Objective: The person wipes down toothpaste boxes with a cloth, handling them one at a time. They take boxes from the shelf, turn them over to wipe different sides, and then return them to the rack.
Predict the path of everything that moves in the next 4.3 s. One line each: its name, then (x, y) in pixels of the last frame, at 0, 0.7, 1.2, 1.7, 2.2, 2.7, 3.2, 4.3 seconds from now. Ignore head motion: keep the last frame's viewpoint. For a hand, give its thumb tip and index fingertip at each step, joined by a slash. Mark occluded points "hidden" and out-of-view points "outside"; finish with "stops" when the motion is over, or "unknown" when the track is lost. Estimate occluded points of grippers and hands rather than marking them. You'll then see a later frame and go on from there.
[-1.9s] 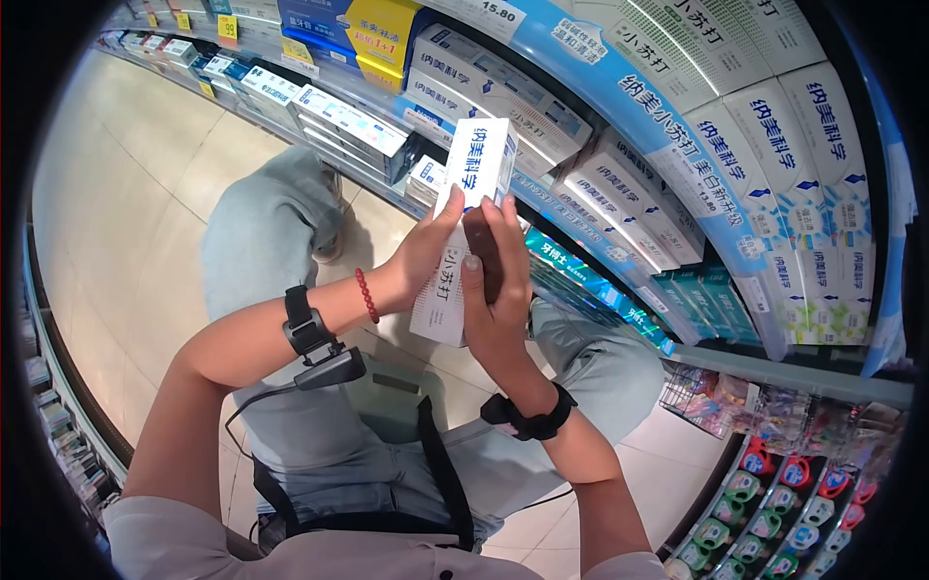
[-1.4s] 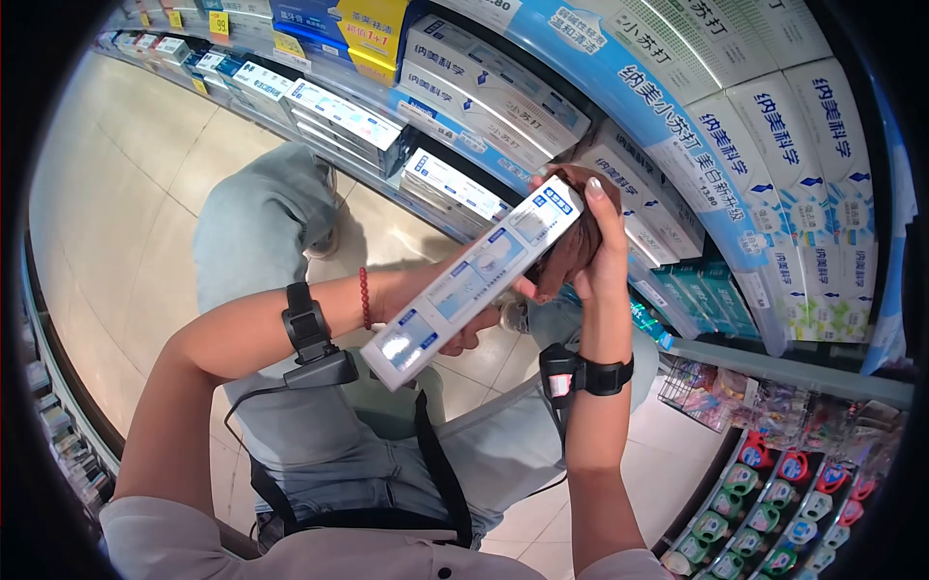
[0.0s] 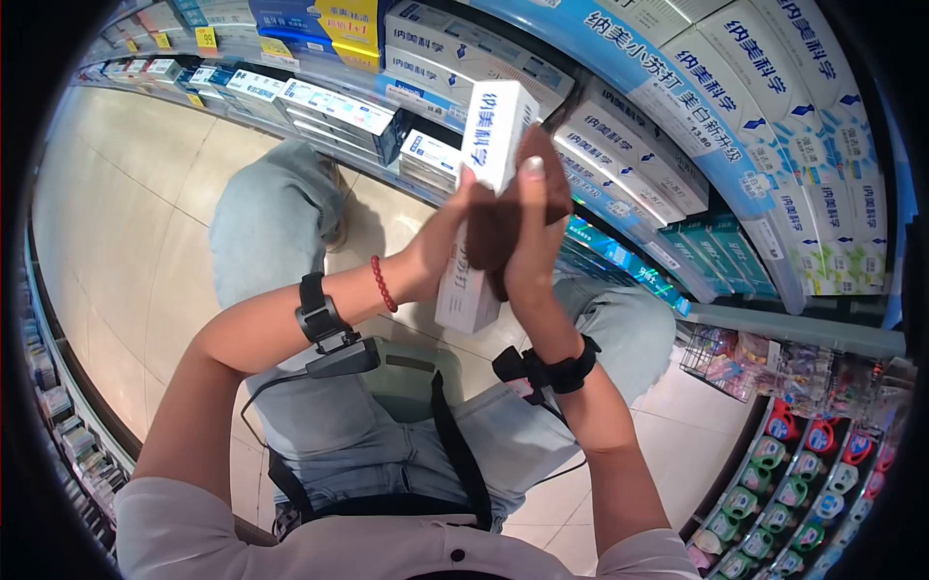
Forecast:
brown cloth: (508, 215) (511, 227) (608, 212) (523, 236) (589, 239) (609, 224) (603, 237) (535, 183)
white baking soda toothpaste box: (482, 203) (445, 119) (516, 202) (512, 213) (415, 280) (423, 302) (412, 297) (412, 297)
white baking soda toothpaste box: (462, 52) (462, 52) (462, 52) (462, 52) (462, 52) (462, 52) (462, 52) (482, 208)
left hand: (470, 168)/(518, 190) (437, 117)/(483, 101) (465, 221)/(487, 201) (476, 264)/(494, 230) (412, 288)/(399, 270) (409, 301)/(406, 293) (490, 189)/(496, 181) (482, 161)/(499, 155)
right hand: (528, 168)/(532, 139) (534, 158)/(509, 156) (648, 171)/(630, 165) (570, 196)/(586, 196) (589, 196)/(596, 179) (619, 185)/(630, 173) (609, 210)/(611, 198) (531, 183)/(535, 150)

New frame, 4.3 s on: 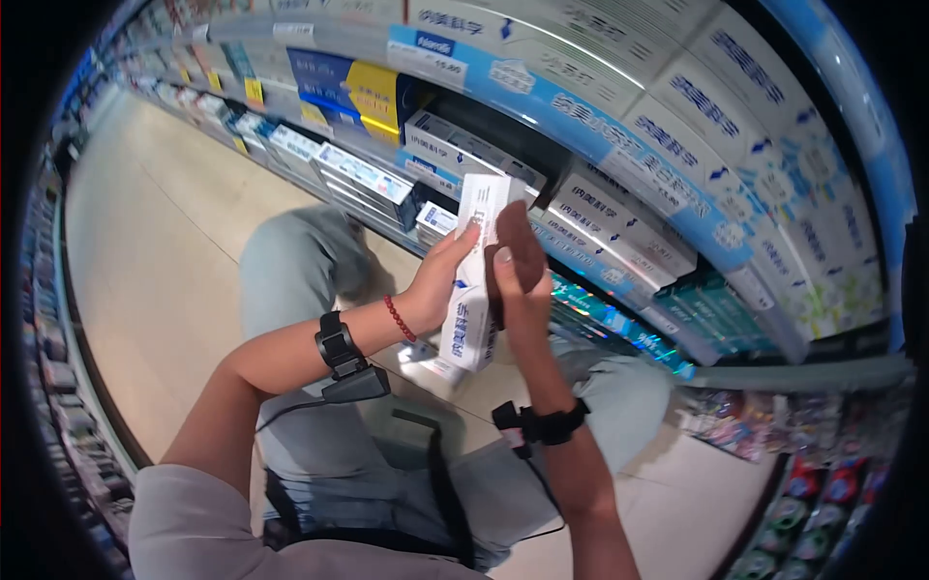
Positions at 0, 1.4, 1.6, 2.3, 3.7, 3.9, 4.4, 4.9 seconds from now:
brown cloth: (517, 249) (460, 335) (500, 314) (554, 270) (464, 305) (470, 318) (594, 324) (596, 324)
white baking soda toothpaste box: (478, 273) (448, 274) (468, 307) (518, 288) (442, 209) (430, 242) (435, 360) (432, 366)
left hand: (474, 231)/(492, 226) (456, 220)/(481, 219) (487, 249)/(501, 249) (513, 311)/(496, 281) (439, 221)/(454, 213) (439, 233)/(445, 217) (416, 368)/(438, 356) (428, 374)/(453, 363)
right hand: (509, 249)/(521, 221) (477, 273)/(443, 275) (525, 255)/(494, 250) (574, 227)/(560, 230) (436, 292)/(467, 282) (448, 305)/(466, 292) (575, 300)/(588, 291) (581, 300)/(591, 292)

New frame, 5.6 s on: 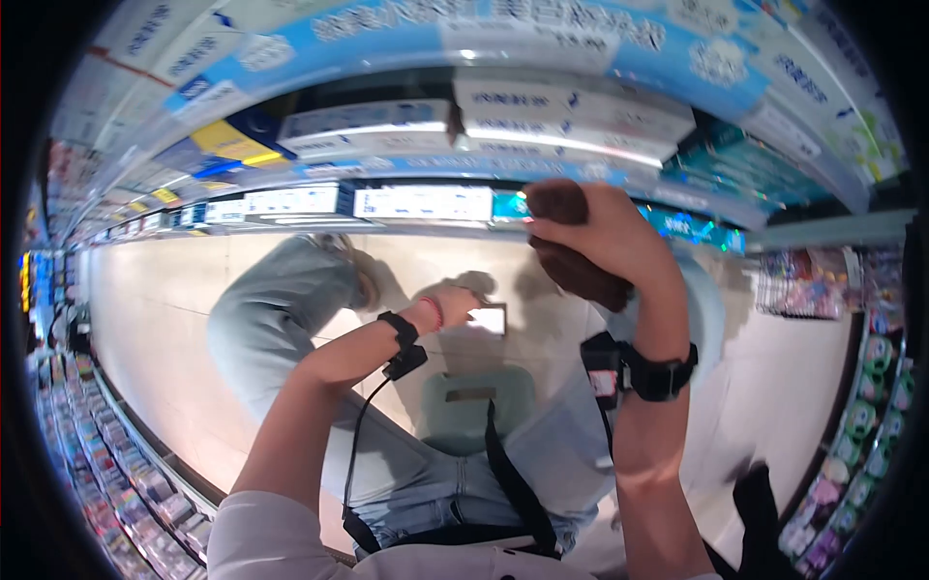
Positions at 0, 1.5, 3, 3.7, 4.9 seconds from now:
brown cloth: (572, 246) (456, 198) (431, 339) (429, 314) (406, 310)
white baking soda toothpaste box: (366, 130) (432, 285) (342, 223) (321, 222) (357, 194)
left hand: (470, 316)/(477, 307) (439, 293)/(428, 208) (277, 204)/(343, 175) (278, 221)/(309, 173) (306, 207)/(387, 181)
right hand: (541, 228)/(541, 200) (438, 195)/(455, 145) (399, 261)/(371, 279) (416, 235)/(388, 256) (409, 238)/(413, 230)

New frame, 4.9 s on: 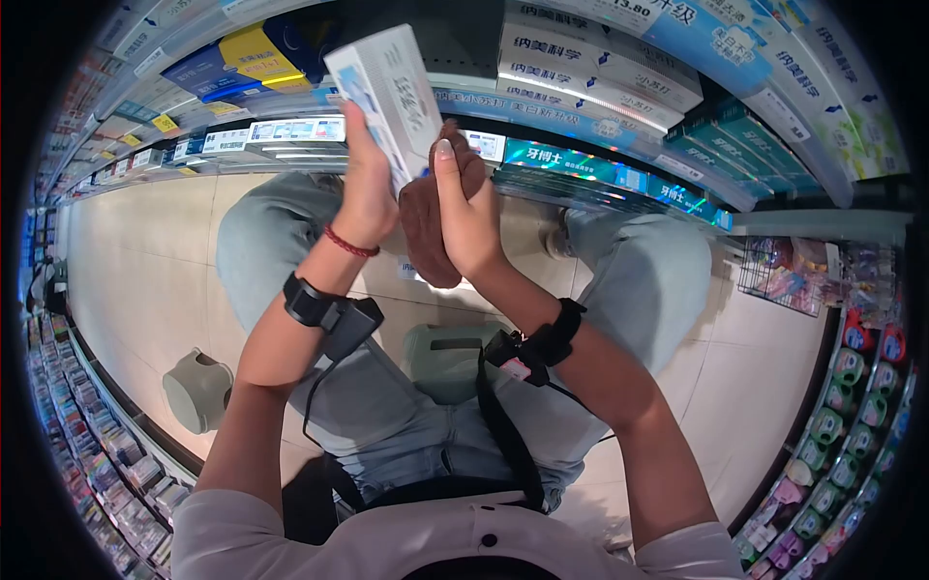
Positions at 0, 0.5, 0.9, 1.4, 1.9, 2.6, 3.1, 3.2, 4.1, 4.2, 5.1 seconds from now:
brown cloth: (427, 225) (529, 210) (572, 208) (638, 218) (621, 207) (616, 199) (514, 213) (516, 212) (624, 175) (630, 175) (666, 186)
white baking soda toothpaste box: (421, 275) (421, 275) (421, 275) (421, 275) (421, 275) (421, 275) (421, 275) (421, 275) (421, 275) (421, 275) (456, 273)
white baking soda toothpaste box: (392, 109) (433, 160) (464, 237) (451, 273) (451, 274) (463, 234) (385, 153) (397, 142) (403, 55) (410, 52) (433, 73)
left hand: (346, 107)/(424, 100) (407, 148)/(369, 72) (454, 270)/(463, 223) (446, 283)/(457, 257) (448, 282)/(461, 261) (473, 261)/(472, 211) (386, 118)/(394, 112) (368, 104)/(391, 101) (387, 86)/(407, 32) (394, 87)/(412, 33) (441, 291)/(451, 260)
right hand: (445, 148)/(440, 151) (498, 155)/(509, 179) (562, 154)/(572, 160) (655, 147)/(650, 170) (624, 135)/(623, 148) (595, 170)/(581, 156) (468, 209)/(475, 176) (478, 190)/(483, 172) (620, 107)/(604, 108) (628, 108)/(613, 109) (683, 121)/(671, 138)

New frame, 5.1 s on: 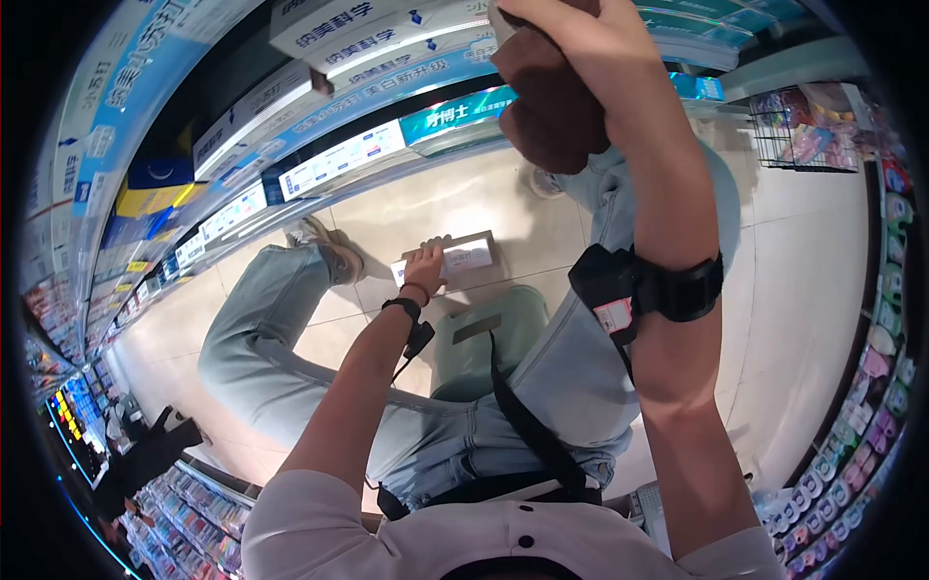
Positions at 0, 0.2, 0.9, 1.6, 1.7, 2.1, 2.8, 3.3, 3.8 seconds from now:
brown cloth: (549, 94) (538, 85) (497, 73) (493, 80) (498, 84) (528, 89) (500, 81) (487, 63) (438, 76)
white baking soda toothpaste box: (445, 266) (445, 266) (445, 266) (445, 266) (445, 266) (445, 266) (457, 262) (367, 252) (224, 120)
white baking soda toothpaste box: (447, 260) (448, 255) (243, 134) (245, 101) (248, 105) (237, 124) stops
left hand: (443, 281)/(439, 247) (440, 272)/(437, 248) (202, 184)/(193, 114) (242, 142)/(247, 70) (246, 142)/(247, 73) (368, 259)/(381, 224) (445, 288)/(445, 260) (361, 255)/(351, 203) (185, 179)/(169, 139)
right hand: outside/(513, 24) outside/(507, 18) outside outside outside outside/(486, 11) outside/(473, 1) outside outside

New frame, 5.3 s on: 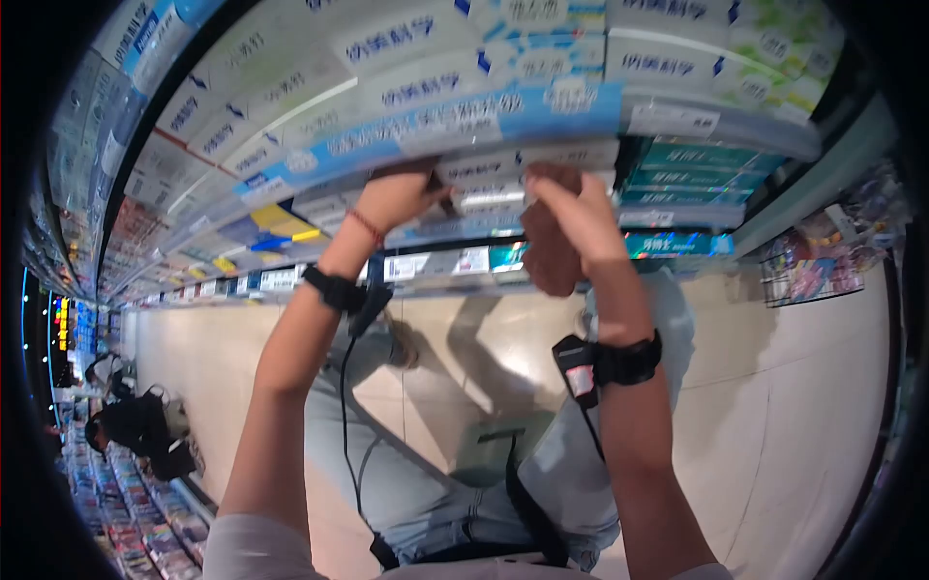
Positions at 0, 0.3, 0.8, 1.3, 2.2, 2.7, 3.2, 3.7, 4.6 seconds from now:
brown cloth: (552, 235) (513, 247) (470, 305) (405, 246) (494, 273) (488, 266) (493, 259) (489, 254) (493, 248)
white and blue toothpaste box: hidden outside outside outside outside outside outside (460, 10) (441, 286)
left hand: (448, 195)/(437, 165) (450, 262)/(434, 195) (454, 303)/(475, 292) (415, 288)/(401, 259) (419, 173)/(420, 84) outside (356, 5)/outside (307, 125)/(257, 51) (398, 283)/(469, 303)
right hand: (535, 180)/(535, 176) (501, 238)/(482, 190) (494, 208)/(495, 210) (455, 251)/(445, 256) (531, 218)/(459, 220) (506, 222)/(455, 226) (516, 217)/(462, 222) (532, 209)/(459, 209) (459, 264)/(456, 251)

